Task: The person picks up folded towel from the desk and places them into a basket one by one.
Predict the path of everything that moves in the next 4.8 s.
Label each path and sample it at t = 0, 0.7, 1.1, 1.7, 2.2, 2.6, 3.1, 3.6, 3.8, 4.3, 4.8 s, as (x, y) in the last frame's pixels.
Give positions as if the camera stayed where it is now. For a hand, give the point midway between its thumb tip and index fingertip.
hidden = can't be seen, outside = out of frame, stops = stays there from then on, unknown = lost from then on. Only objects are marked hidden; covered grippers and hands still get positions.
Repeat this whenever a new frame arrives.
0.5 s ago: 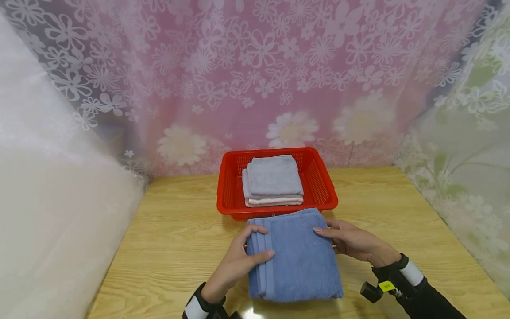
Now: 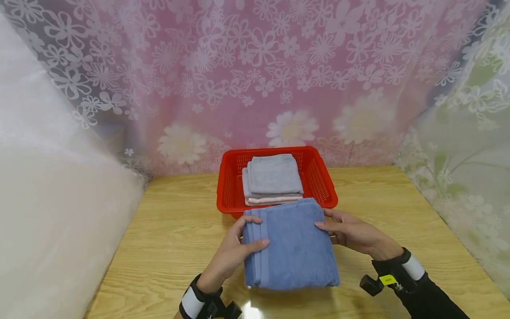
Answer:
folded blue towel: (291, 245) (286, 228) (283, 215) (280, 198) (276, 182) (275, 172) (276, 165) (276, 164) (276, 165) (274, 168) (274, 170)
left hand: (268, 230) (264, 213) (263, 201) (259, 185) (251, 169) (249, 160) (253, 152) (256, 153) (257, 154) (257, 158) (259, 165)
right hand: (316, 219) (315, 204) (311, 195) (306, 182) (305, 168) (304, 161) (303, 154) (300, 153) (299, 153) (293, 156) (293, 164)

